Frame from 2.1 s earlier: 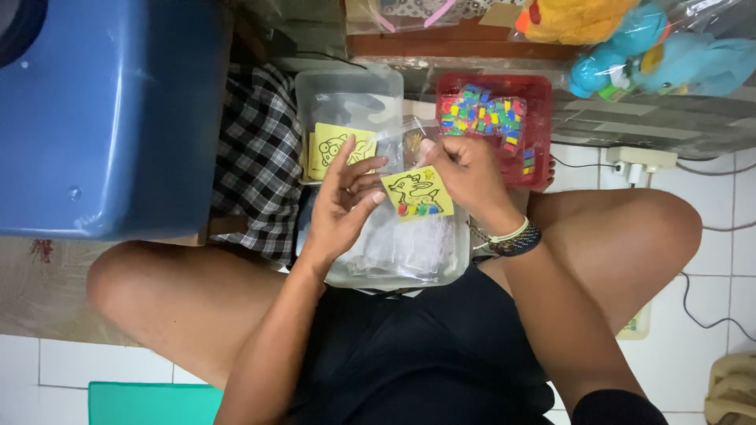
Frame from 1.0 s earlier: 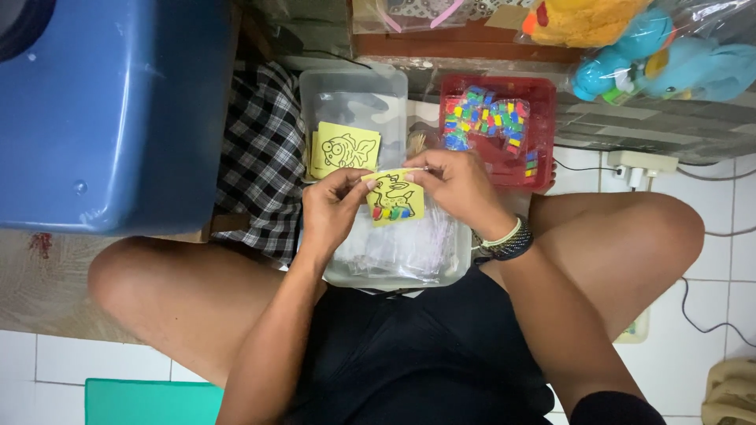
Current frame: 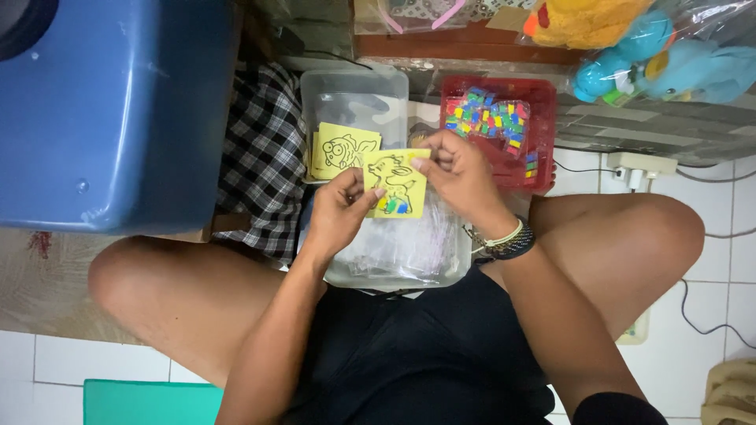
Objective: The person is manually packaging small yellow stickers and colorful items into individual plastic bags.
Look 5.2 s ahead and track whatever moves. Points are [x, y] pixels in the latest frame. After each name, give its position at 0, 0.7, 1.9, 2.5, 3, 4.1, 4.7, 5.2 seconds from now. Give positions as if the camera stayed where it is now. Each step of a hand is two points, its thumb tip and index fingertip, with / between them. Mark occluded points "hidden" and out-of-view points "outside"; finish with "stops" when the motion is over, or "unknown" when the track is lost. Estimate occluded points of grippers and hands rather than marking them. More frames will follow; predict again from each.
bagged yellow deer card with colorful pieces: [396, 184] [396, 175] [521, 316] hidden hidden hidden hidden hidden
small clear plastic bag: hidden hidden hidden hidden [380, 214] [355, 191] [375, 177] [376, 185]
left hand: [385, 190]/[373, 197] [402, 201]/[391, 194] [366, 256]/[376, 228] [370, 236]/[378, 219] [367, 223]/[377, 208] [358, 206]/[347, 176] [361, 196]/[363, 182] [367, 200]/[364, 187]
right hand: [415, 163]/[416, 150] [418, 162]/[424, 155] [543, 317]/[543, 312] [491, 299]/[500, 291] [746, 233]/[735, 223] [376, 186]/[373, 181] [392, 165]/[398, 154] [376, 186]/[379, 150]

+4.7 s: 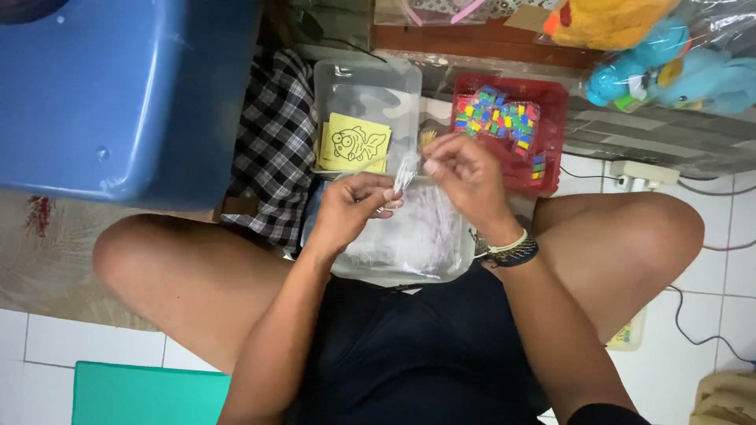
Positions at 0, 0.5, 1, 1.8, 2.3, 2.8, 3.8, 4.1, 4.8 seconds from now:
yellow fish card: [357, 143] [357, 143] [357, 143] [357, 143] [357, 143] [357, 143] [339, 143] [339, 148] [434, 114]
small clear plastic bag: [405, 176] [404, 184] [402, 195] [412, 205] [401, 202] [321, 174] [318, 189] [323, 190] [355, 190]
left hand: [389, 194]/[390, 180] [392, 198]/[390, 185] [383, 175]/[392, 170] [411, 212]/[408, 184] [393, 197]/[394, 185] [314, 155]/[311, 146] [317, 163]/[314, 150] [315, 171]/[315, 156] [342, 172]/[340, 160]
right hand: [424, 164]/[431, 154] [405, 185]/[411, 149] [414, 174]/[411, 172] [422, 182]/[421, 178] [407, 201]/[412, 192] [357, 150]/[355, 127] [348, 162]/[367, 130] [348, 165]/[370, 135] [451, 123]/[461, 83]

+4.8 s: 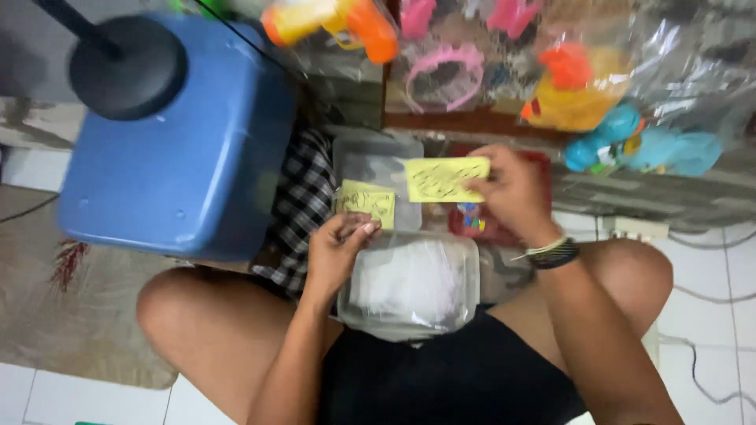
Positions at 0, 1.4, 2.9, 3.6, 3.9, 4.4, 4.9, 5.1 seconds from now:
yellow fish card: [446, 179] [435, 230] [440, 232] [432, 239] [432, 227] [441, 205] [446, 199] [452, 202]
small clear plastic bag: [383, 242] [421, 250] [426, 253] [424, 255] [418, 252] stops
left hand: [372, 227]/[369, 218] [413, 255]/[410, 245] [415, 247]/[420, 249] [412, 249]/[414, 244] [407, 239]/[410, 233] [411, 246]/[410, 231] [404, 240]/[411, 227] [405, 240]/[412, 228]
right hand: [461, 186]/[468, 156] [457, 202]/[454, 209] [456, 201]/[453, 207] [444, 212]/[444, 216] [440, 225]/[434, 192] [454, 206]/[454, 197] [460, 200]/[457, 190] [467, 207]/[466, 199]

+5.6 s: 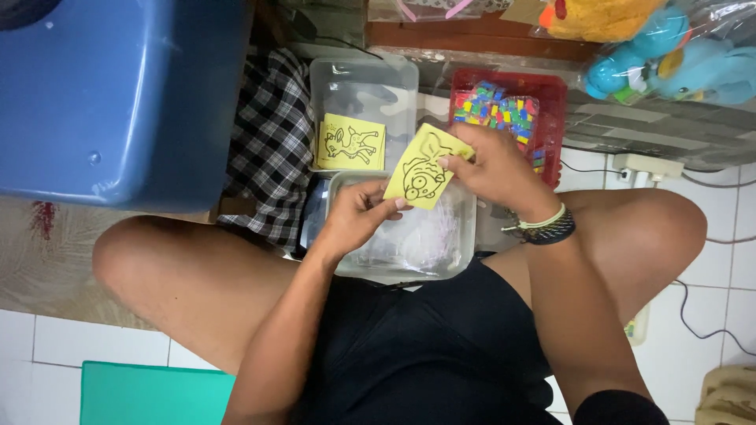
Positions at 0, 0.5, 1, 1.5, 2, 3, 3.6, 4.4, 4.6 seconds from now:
yellow fish card: [426, 166] [397, 188] [383, 210] [384, 202] [372, 192] [366, 191] [384, 198] [393, 204] [391, 204]
small clear plastic bag: [412, 205] [396, 199] [384, 205] [387, 190] [373, 180] [365, 181] [387, 186] [395, 197] [393, 197]
strip of colorful pieces: hidden hidden hidden hidden hidden hidden [451, 151] [421, 179] [410, 185]
left hand: [402, 203]/[402, 188] [389, 193]/[388, 195] [384, 191]/[388, 183] [387, 196]/[384, 182] [371, 183]/[369, 173] [368, 185]/[364, 169] [383, 192]/[382, 177] [393, 203]/[395, 188] [391, 200]/[395, 184]
right hand: [448, 163]/[446, 155] [409, 174]/[410, 157] [407, 197]/[405, 189] [437, 150]/[434, 148] [475, 133]/[474, 129] [482, 156]/[473, 155] [463, 144]/[461, 138] [427, 173]/[425, 168] [417, 179]/[416, 175]

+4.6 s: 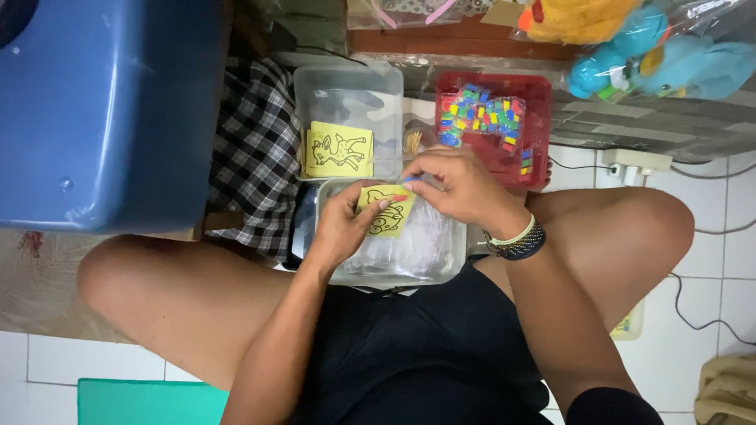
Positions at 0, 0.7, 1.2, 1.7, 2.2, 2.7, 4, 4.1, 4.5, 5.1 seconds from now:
yellow fish card: [385, 210] [385, 201] [373, 185] [372, 187] [360, 179] [359, 183] [369, 188] [370, 188] [387, 198] [389, 204]
small clear plastic bag: [386, 203] [386, 191] [373, 174] [371, 177] [359, 168] [356, 171] [368, 176] [370, 176] [388, 188] [390, 193]
strip of colorful pieces: [403, 191] [392, 210] [384, 196] [383, 196] [374, 191] [372, 194] [378, 198] [379, 199] [392, 208] [397, 213]
wooden toothpick: hidden hidden hidden hidden hidden hidden [436, 117] [436, 123] [417, 152] [401, 169]
left hand: [385, 206]/[388, 190] [381, 200]/[381, 184] [365, 189]/[365, 185] [366, 191]/[364, 188] [354, 182]/[355, 181] [356, 183]/[353, 184] [363, 187]/[361, 193] [364, 189]/[361, 193] [383, 199]/[381, 196] [384, 200]/[386, 194]
right hand: [410, 185]/[408, 181] [413, 177]/[409, 177] [414, 184]/[423, 177] [413, 183]/[409, 171] [423, 164]/[419, 153] [419, 166]/[413, 161] [450, 118]/[434, 115] [450, 126]/[434, 122] [424, 146]/[413, 139] [403, 169]/[397, 152]

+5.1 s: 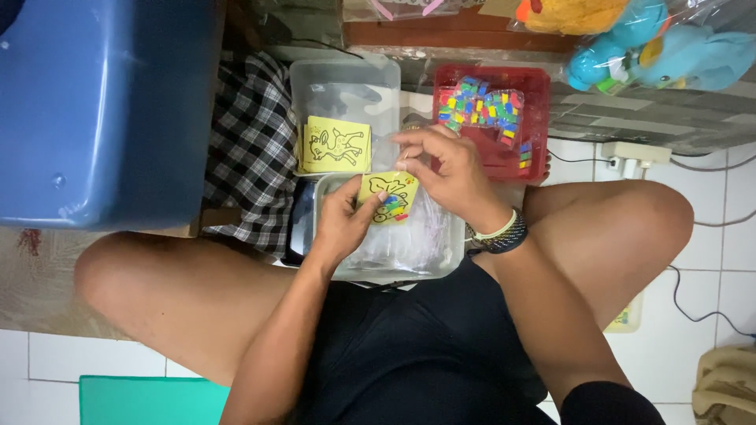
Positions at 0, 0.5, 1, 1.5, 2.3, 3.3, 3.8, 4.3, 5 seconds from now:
yellow fish card: [386, 198] [379, 193] [384, 187] [396, 197] [397, 198] [373, 184] [381, 193] [372, 194] [375, 183]
small clear plastic bag: [387, 188] [381, 180] [384, 182] [395, 193] [396, 193] [373, 180] [379, 190] [372, 194] [375, 183]
strip of colorful pieces: [395, 208] [390, 202] [394, 205] [398, 207] [401, 211] [388, 211] [382, 211] [368, 210] [379, 205]
left hand: [382, 195]/[383, 188] [375, 191]/[375, 185] [385, 196]/[374, 168] [370, 186]/[369, 174] [380, 193]/[370, 158] [362, 176]/[351, 146] [367, 182]/[361, 152] [359, 181]/[356, 166] [342, 169]/[344, 168]
right hand: [400, 162]/[394, 145] [399, 156]/[419, 95] [404, 167]/[394, 170] [401, 169]/[400, 173] [411, 155]/[403, 159] [395, 179]/[380, 171] [396, 170]/[385, 155] [395, 177]/[391, 163] [389, 161]/[391, 143]

